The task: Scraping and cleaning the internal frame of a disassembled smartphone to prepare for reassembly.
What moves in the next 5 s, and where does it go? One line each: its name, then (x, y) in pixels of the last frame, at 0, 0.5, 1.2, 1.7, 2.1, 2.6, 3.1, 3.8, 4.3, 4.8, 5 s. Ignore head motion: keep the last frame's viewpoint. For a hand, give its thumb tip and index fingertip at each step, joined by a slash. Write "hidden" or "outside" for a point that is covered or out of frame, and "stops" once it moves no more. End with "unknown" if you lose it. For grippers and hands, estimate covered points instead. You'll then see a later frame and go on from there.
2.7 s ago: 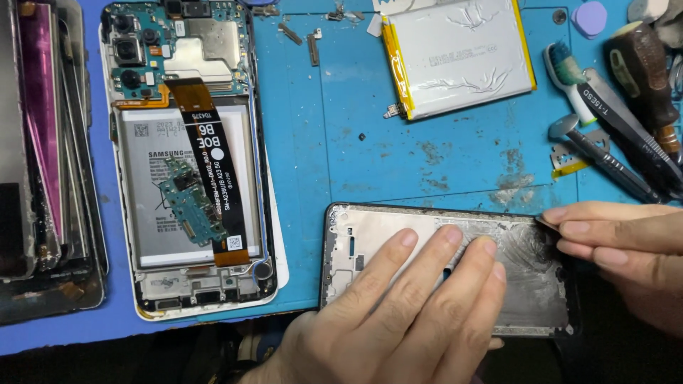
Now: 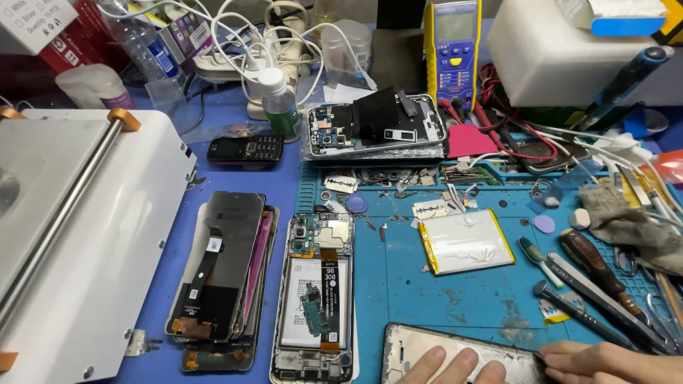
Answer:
thin metal scraping knife: (541, 357) (527, 357) (537, 363) (599, 366) (673, 369) (550, 352) (548, 357) (526, 353) (540, 356) (593, 383) (571, 376)
left hand: (494, 383)/(503, 370) outside/(517, 381) outside/(515, 382) outside outside outside/(503, 365) outside/(502, 364) outside/(501, 367) outside/(499, 363) stops
right hand: (583, 371)/(552, 374) outside/(541, 383) outside/(546, 382) outside (613, 378)/(637, 356) outside outside outside outside outside/(606, 382) outside

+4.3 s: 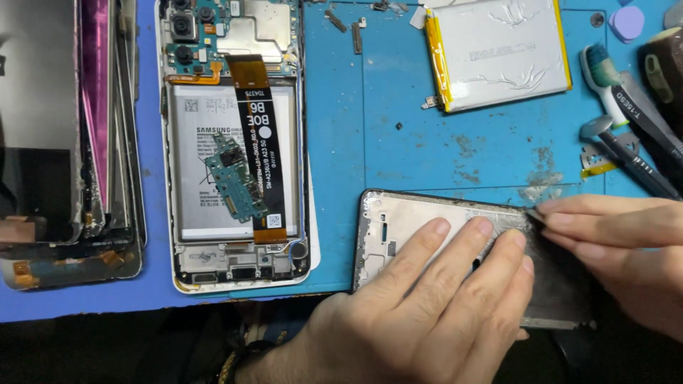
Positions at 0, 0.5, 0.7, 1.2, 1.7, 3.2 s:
thin metal scraping knife: (538, 217) (560, 224) (547, 223) (566, 222) (506, 211) (525, 210)
left hand: (519, 293)/(519, 259) (517, 300)/(515, 259) (514, 294)/(513, 258) (513, 294)/(512, 263) (497, 292)/(508, 269) (491, 287)/(502, 272)
right hand: (569, 268)/(572, 260) (607, 253)/(577, 224) (602, 245)/(573, 232) (613, 247)/(585, 229) (539, 263)/(565, 256) (575, 217)/(542, 206)

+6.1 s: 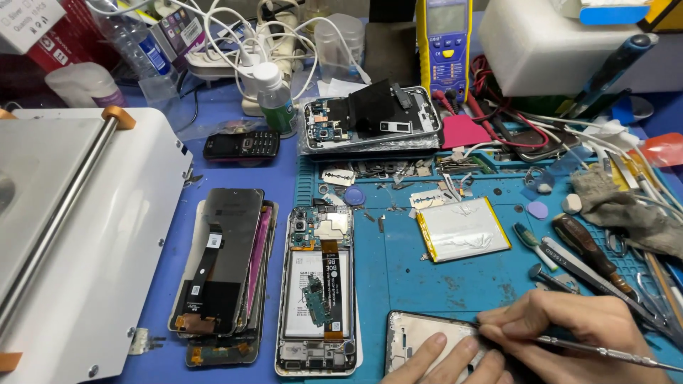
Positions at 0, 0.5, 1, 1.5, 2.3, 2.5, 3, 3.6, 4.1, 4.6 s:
thin metal scraping knife: (571, 346) (639, 337) (488, 334) hidden hidden hidden hidden hidden hidden hidden
left hand: (493, 383)/(509, 364) (501, 375)/(504, 363) (499, 376)/(513, 369) (495, 377)/(510, 367) (493, 375)/(501, 371) (493, 377)/(500, 373) (487, 374)/(497, 373) (496, 377)/(500, 374) (496, 375)/(500, 372) (491, 375)/(504, 368)
right hand: (501, 348)/(515, 352) (572, 326)/(594, 321) (529, 368)/(506, 347) (533, 360)/(532, 358) (559, 376)/(545, 364) (557, 378)/outside (566, 371)/(542, 370) (574, 375)/(545, 369) (563, 382)/(547, 365) (530, 368)/(524, 352)

